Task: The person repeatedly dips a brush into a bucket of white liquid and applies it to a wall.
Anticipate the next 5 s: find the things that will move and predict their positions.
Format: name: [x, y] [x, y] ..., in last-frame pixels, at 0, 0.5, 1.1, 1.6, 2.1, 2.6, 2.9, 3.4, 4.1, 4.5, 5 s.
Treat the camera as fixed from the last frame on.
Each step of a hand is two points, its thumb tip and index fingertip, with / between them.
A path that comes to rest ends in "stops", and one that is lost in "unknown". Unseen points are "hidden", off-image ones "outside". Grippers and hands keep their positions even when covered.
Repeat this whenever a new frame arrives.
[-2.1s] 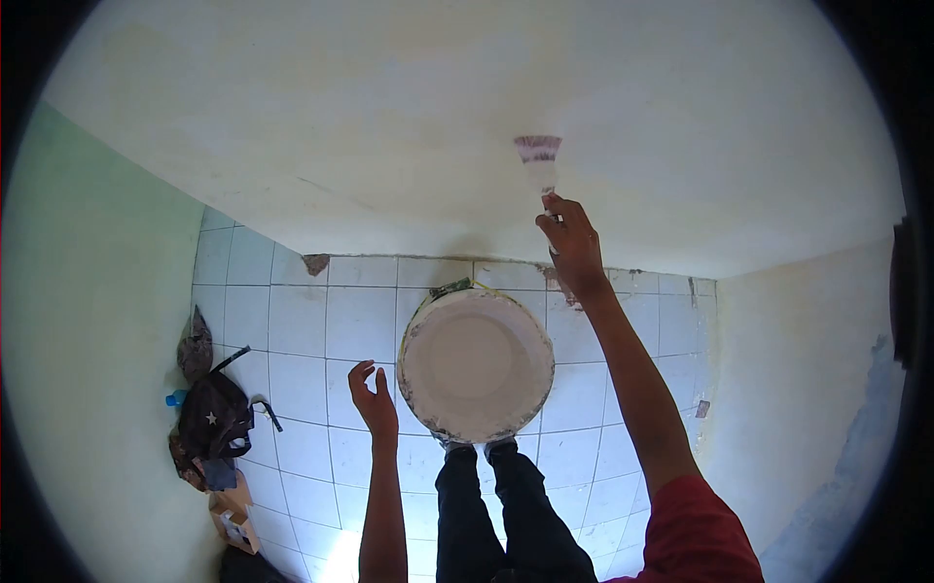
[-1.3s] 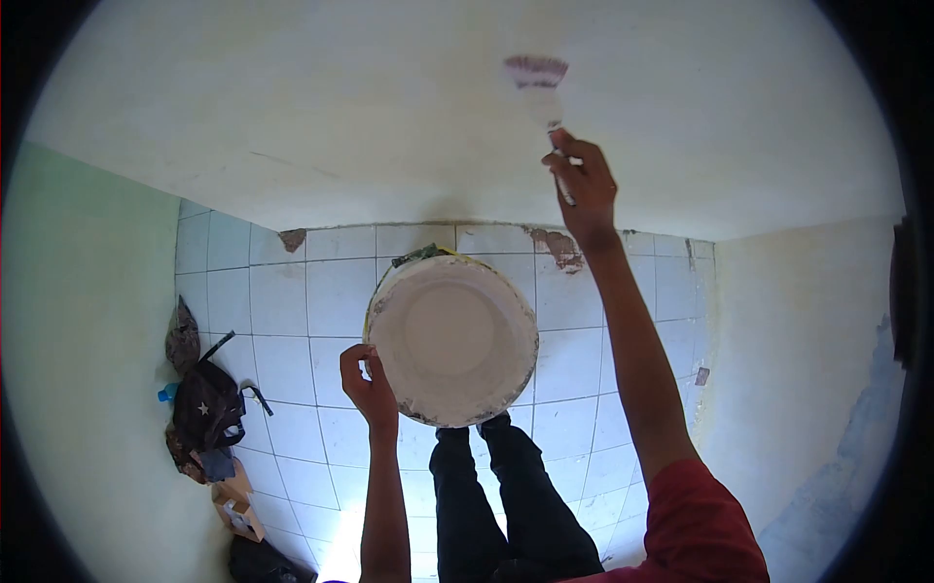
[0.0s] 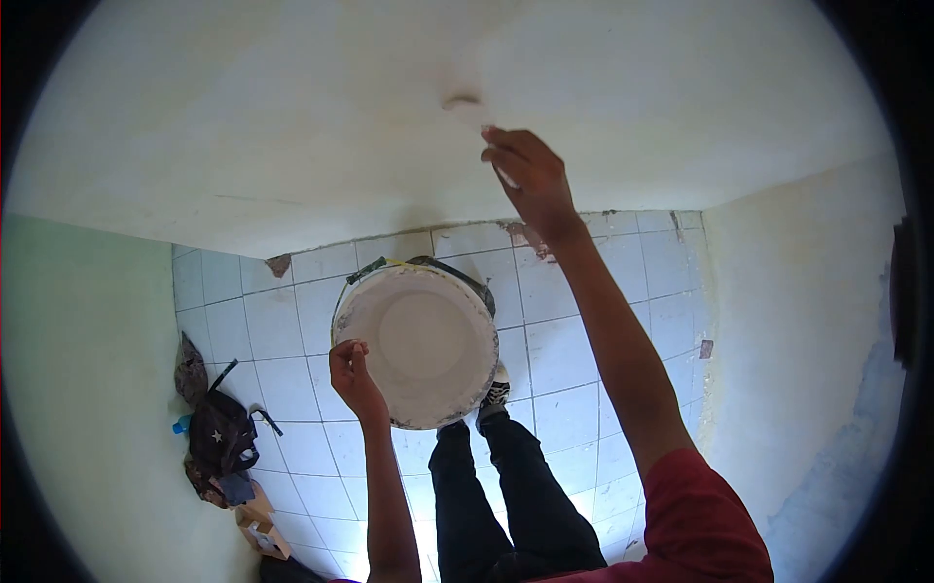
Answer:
paint brush with patterned handle: [480, 127] [481, 101] [669, 8] [533, 150] outside [381, 65] [370, 117] hidden hidden outside hidden
left hand: [357, 347]/[359, 346] [354, 353]/[357, 351] [343, 375]/[346, 373] [354, 375]/[356, 372] [338, 398]/[343, 394] [343, 388]/[346, 380] [296, 375]/[300, 366] [241, 355]/[247, 349] [268, 347]/[276, 339] [253, 388]/[261, 375] [185, 476]/[190, 463]
right hand: [500, 165]/[491, 157] [494, 144]/[497, 132] [661, 41]/[659, 24] [551, 180]/[543, 174] outside [411, 130]/[393, 115] [410, 169]/[384, 152] unknown

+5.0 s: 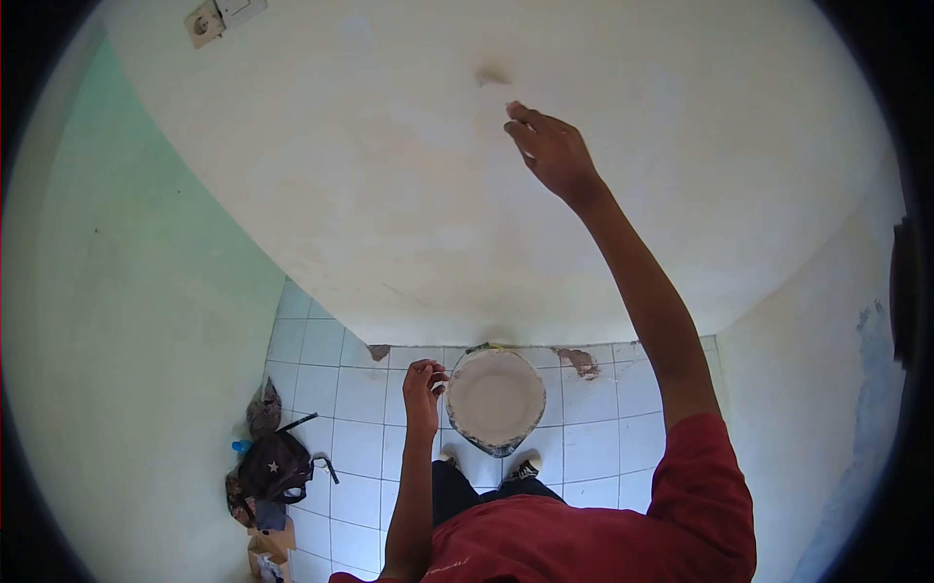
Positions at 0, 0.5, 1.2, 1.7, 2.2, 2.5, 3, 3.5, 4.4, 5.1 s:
paint brush with patterned handle: [505, 99] [495, 155] [498, 233] [468, 91] [484, 142] [483, 119] [550, 305] [576, 379] [593, 410] [598, 324]
right hand: [523, 140]/[512, 128] [513, 180]/[506, 174] [503, 259]/[499, 248] [481, 129]/[472, 114] [505, 156]/[494, 149] [496, 144]/[494, 132] [568, 317]/[569, 316] [593, 408]/[587, 402] [603, 443]/[608, 430] [600, 356]/[622, 335]

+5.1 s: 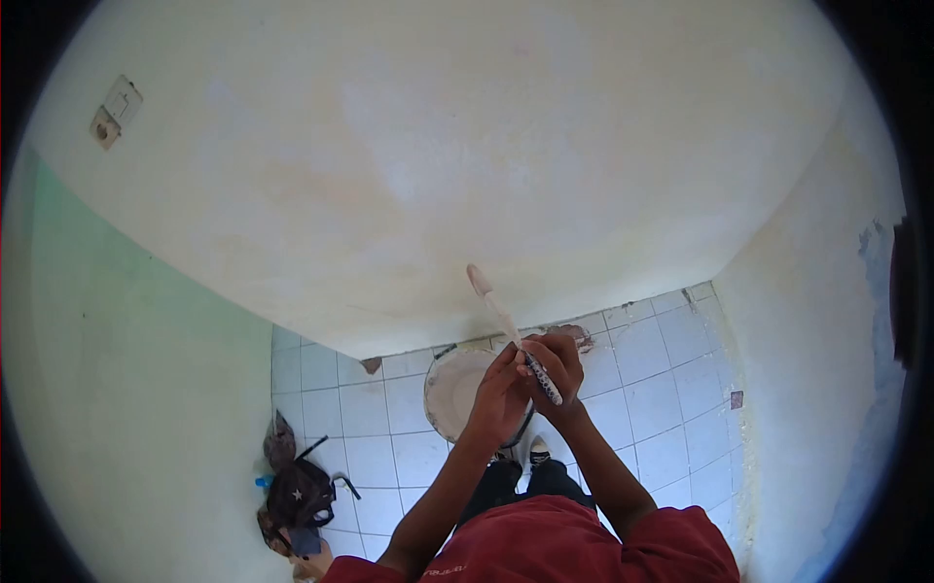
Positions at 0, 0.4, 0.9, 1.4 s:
paint brush with patterned handle: [509, 329] [532, 250] [499, 145] [498, 137]
left hand: [518, 358]/[529, 338] [490, 299]/[498, 317] [443, 284]/[455, 303] [449, 278]/[462, 293]
right hand: [516, 365]/[535, 340] [546, 269]/[545, 256] [524, 155]/[522, 151] [522, 151]/[519, 144]

